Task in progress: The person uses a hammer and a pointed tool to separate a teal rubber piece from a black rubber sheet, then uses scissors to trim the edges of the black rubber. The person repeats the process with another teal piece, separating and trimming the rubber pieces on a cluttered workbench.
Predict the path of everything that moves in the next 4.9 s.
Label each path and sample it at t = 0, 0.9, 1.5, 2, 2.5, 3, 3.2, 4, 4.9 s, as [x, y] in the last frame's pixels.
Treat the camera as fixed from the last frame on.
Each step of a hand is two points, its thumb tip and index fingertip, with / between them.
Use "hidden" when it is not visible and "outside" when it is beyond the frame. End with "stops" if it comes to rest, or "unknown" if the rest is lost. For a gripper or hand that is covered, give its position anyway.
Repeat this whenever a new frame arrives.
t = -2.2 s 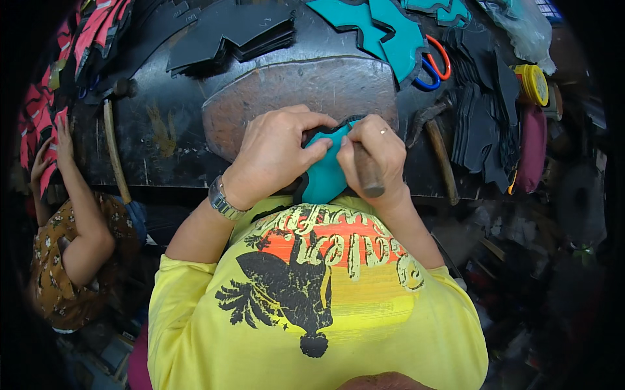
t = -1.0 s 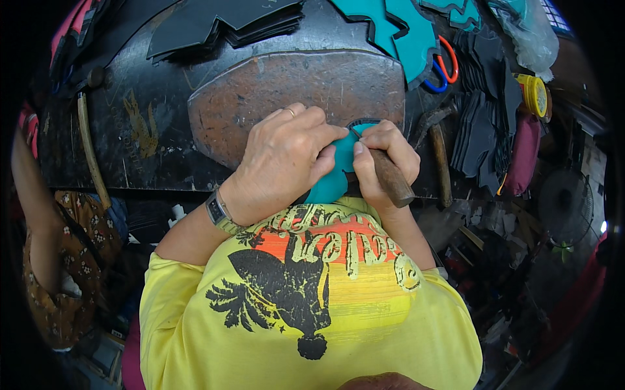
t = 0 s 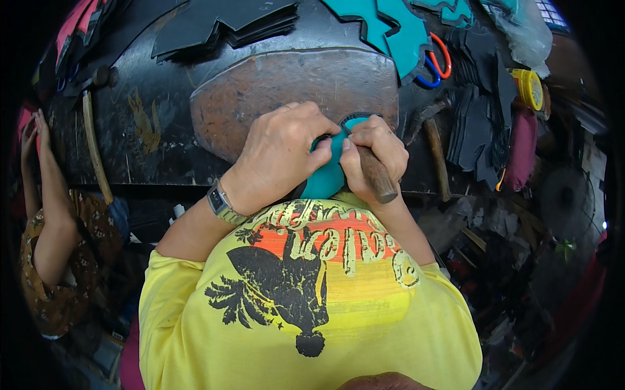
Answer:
teal and black rubber piece: [328, 164] [323, 147] [325, 143] [328, 148] [328, 148] [327, 154] [327, 150] [322, 152] [325, 157]
wooden-handled awl: [373, 171] [433, 139] [442, 159] [466, 155] [399, 158] [384, 157] [390, 146] [445, 55] [445, 55]
claw hammer with wooden handle: [436, 144] [436, 144] [437, 137] [448, 133] [386, 125] [372, 118] [380, 106] [377, 107] [371, 136]
left hand: [324, 142]/[331, 129] [310, 122]/[315, 108] [310, 121]/[315, 109] [315, 123]/[320, 109] [316, 125]/[318, 115] [317, 129]/[316, 115] [314, 132]/[311, 120] [313, 132]/[310, 116] [310, 140]/[311, 131]
right hand: [344, 139]/[352, 140] [427, 124]/[442, 121] [433, 144]/[447, 131] [432, 128]/[439, 123] [374, 127]/[377, 103] [367, 130]/[372, 118] [382, 116]/[397, 100] [414, 108]/[418, 83] [377, 158]/[382, 121]

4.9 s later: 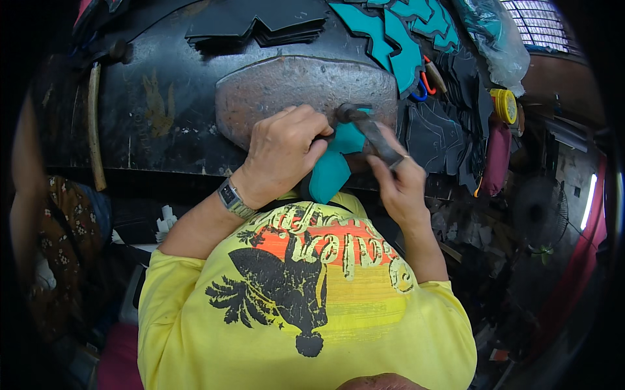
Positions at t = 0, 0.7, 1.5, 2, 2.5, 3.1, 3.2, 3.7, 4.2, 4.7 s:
claw hammer with wooden handle: [376, 139] [415, 143] stops
left hand: [321, 141]/[323, 132] [325, 147]/[326, 140] [323, 154]/[327, 148] [310, 151]/[310, 140] [300, 153]/[303, 142] [292, 150]/[300, 141] [291, 150]/[300, 142] [296, 149]/[298, 143] [298, 147]/[299, 139] [292, 145]/[295, 129]
right hand: [378, 161]/[384, 128] [402, 159]/[414, 132] [343, 151]/[338, 136] [338, 157]/[330, 141] [328, 183]/[325, 149] [333, 184]/[322, 152] [333, 185]/[321, 152] [326, 185]/[320, 149] [333, 180]/[318, 149] [331, 182]/[315, 148]

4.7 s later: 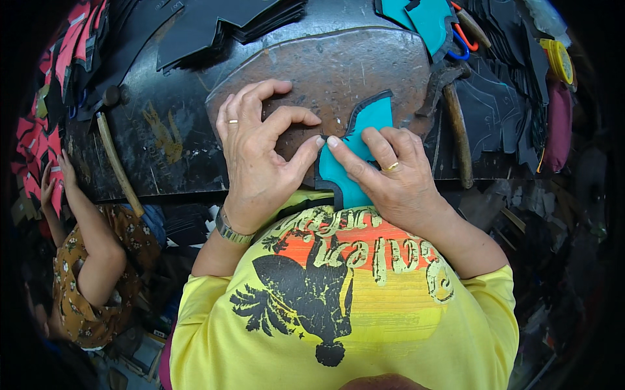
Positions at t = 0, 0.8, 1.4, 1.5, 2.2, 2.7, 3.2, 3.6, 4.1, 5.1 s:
teal and black rubber piece: [353, 151] [353, 149] [361, 143] [359, 142] [333, 91] [338, 93] [337, 89] [329, 91] [332, 85] [338, 84]
claw hammer with wooden handle: [456, 119] [456, 119] [449, 105] [449, 102] [435, 120] [387, 143] [476, 138] [462, 125] [464, 106] [462, 119]
left hand: [310, 143]/[307, 125] [312, 147]/[312, 108] [330, 141]/[316, 127] [324, 132]/[308, 123] [317, 110]/[315, 92] [318, 106]/[317, 89] [322, 112]/[318, 89] [277, 99]/[295, 77] [260, 81]/[291, 58] [314, 88]/[312, 61]
right hand: [365, 174]/[336, 142] [343, 175]/[323, 139] [449, 125]/[458, 92] [449, 124]/[458, 90] [398, 150]/[406, 104] [390, 162]/[384, 128] [439, 173]/[452, 131] [436, 150]/[442, 119] [457, 117]/[475, 96] [391, 118]/[375, 130]

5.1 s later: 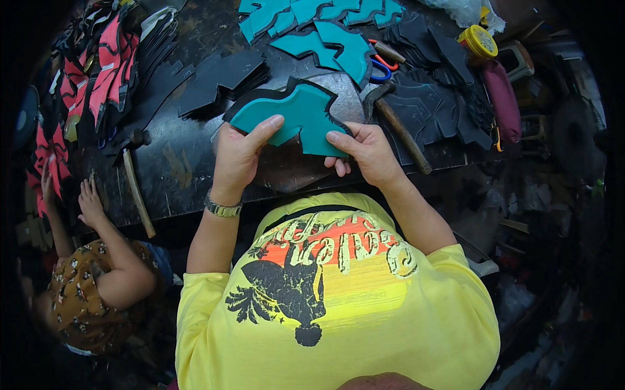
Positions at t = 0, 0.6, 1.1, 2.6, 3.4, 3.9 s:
teal and black rubber piece: [291, 117] [305, 146] [307, 148] [318, 162] [315, 161] [313, 160]
wooden-handled awl: [388, 52] [388, 52] [388, 51] [352, 149] [347, 150] [345, 149]
left hand: [276, 121]/[274, 106] [293, 131]/[281, 121] [292, 133]/[284, 123] [306, 166]/[314, 132] [305, 165]/[310, 142] [299, 160]/[307, 142]
right hand: [331, 132]/[325, 146] [386, 74]/[391, 69] [393, 62]/[397, 47] [336, 150]/[338, 139] [329, 151]/[329, 143] [327, 151]/[328, 143]

